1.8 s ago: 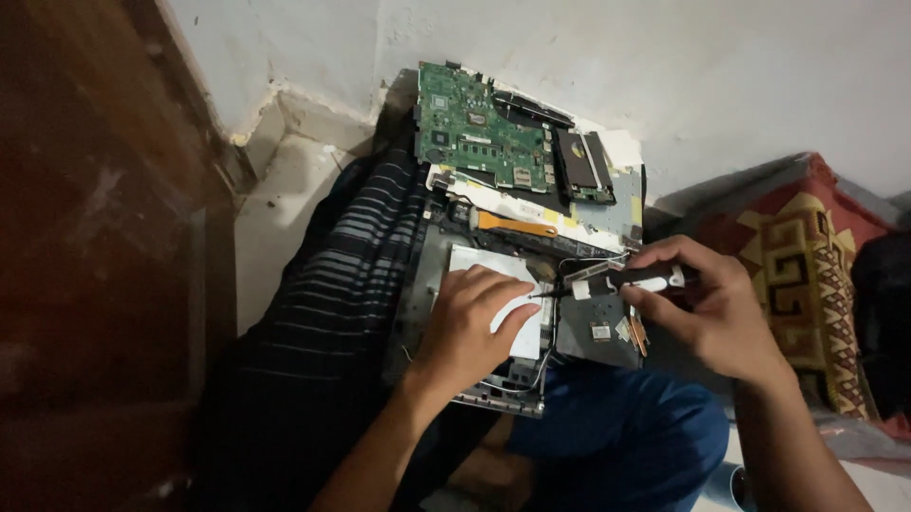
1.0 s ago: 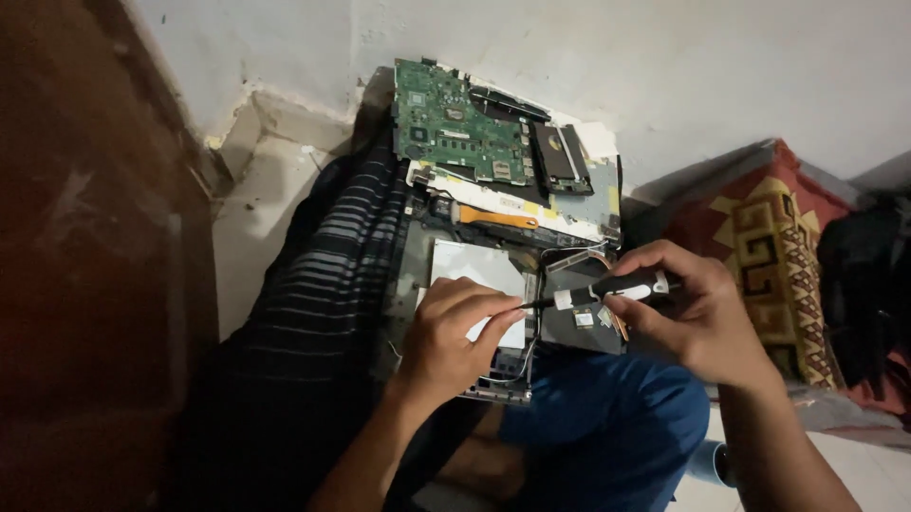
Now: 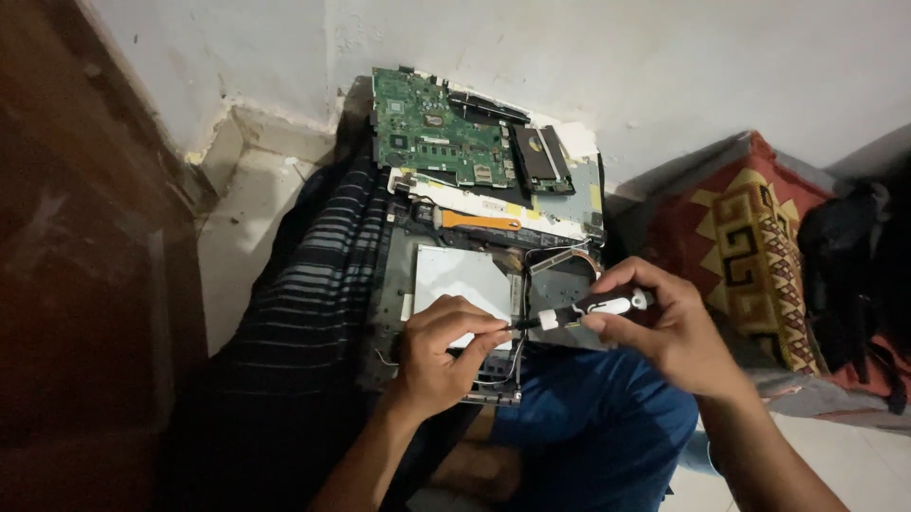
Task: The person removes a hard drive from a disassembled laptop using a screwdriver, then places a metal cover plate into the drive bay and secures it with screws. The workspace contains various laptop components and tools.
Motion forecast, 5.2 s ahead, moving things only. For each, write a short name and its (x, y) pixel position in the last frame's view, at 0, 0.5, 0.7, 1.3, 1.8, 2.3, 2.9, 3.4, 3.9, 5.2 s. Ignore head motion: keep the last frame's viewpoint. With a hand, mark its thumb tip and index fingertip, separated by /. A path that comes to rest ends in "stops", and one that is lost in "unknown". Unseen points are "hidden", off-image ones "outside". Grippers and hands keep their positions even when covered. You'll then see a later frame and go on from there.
black and white screwdriver: (584, 310) (582, 315) (582, 305) (541, 246) (529, 244) (523, 242) (524, 242) (519, 239) (512, 234) (504, 234)
left hand: (507, 331)/(509, 323) (514, 332)/(511, 325) (515, 331)/(509, 303) (506, 327)/(474, 265) stops
right hand: (587, 327)/(590, 297) (588, 322)/(590, 299) (589, 316)/(593, 296) (549, 256)/(546, 236) (534, 254)/(531, 232) (527, 253)/(524, 231) (531, 255)/(524, 231) (524, 250)/(519, 232) (513, 237)/(508, 216) (502, 247)/(494, 223)

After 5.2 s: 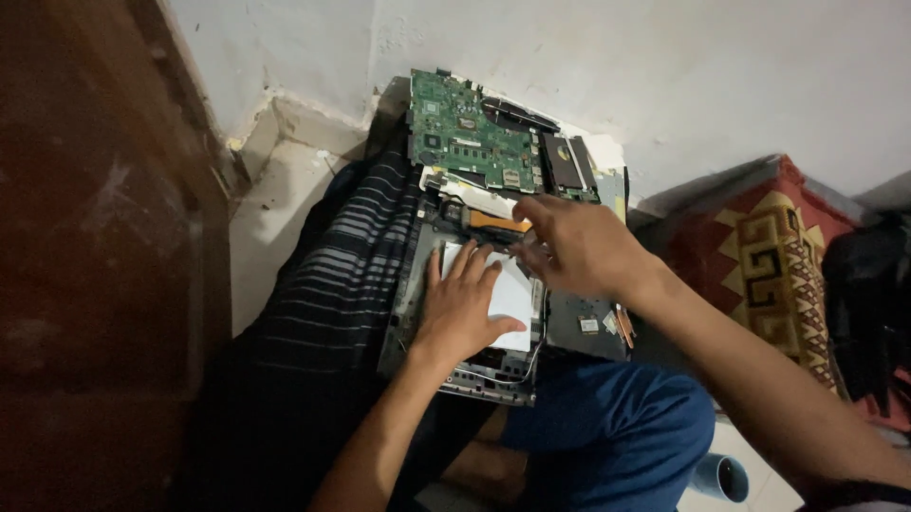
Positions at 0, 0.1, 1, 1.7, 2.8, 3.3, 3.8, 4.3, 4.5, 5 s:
left hand: (524, 326)/(497, 265) (525, 328)/(498, 267) (525, 327)/(497, 265) (524, 325)/(496, 264) (488, 355)/(498, 268) stops
right hand: (531, 250)/(524, 226) (535, 241)/(529, 216) (542, 249)/(542, 231) (529, 243)/(528, 214) (549, 241)/(542, 218) (543, 240)/(537, 218) (536, 245)/(525, 223) (540, 246)/(541, 218) (545, 250)/(543, 223) (530, 248)/(522, 220)

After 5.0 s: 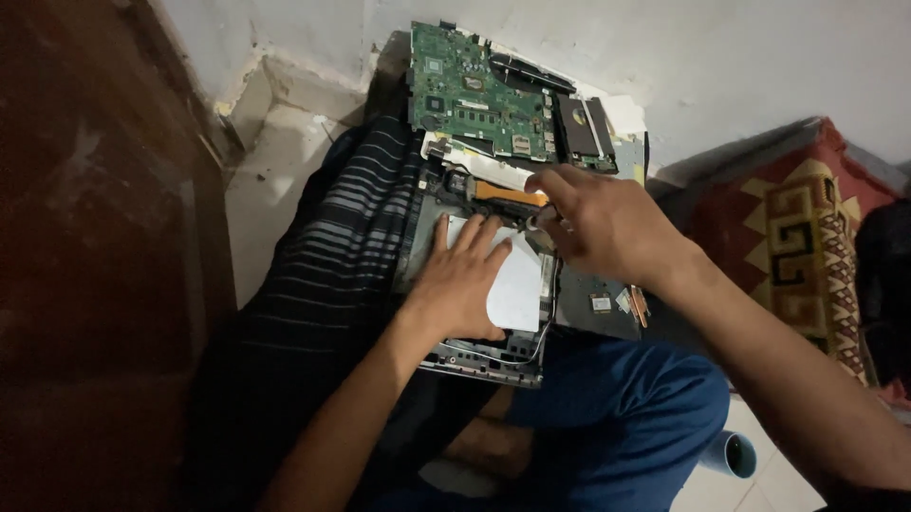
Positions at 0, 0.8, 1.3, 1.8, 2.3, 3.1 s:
black and white screwdriver: (548, 215) (563, 214) (611, 233) (715, 332) (801, 437) (846, 451)
left hand: (498, 340)/(507, 246) (501, 338)/(509, 245) (507, 347)/(509, 246) (638, 315)/(634, 281) (743, 378)/(747, 376) (715, 386)/(717, 387)
right hand: (544, 227)/(536, 196) (561, 229)/(557, 193) (611, 241)/(619, 225) (721, 350)/(747, 334) (798, 461)/(858, 454) (841, 468)/(866, 464)

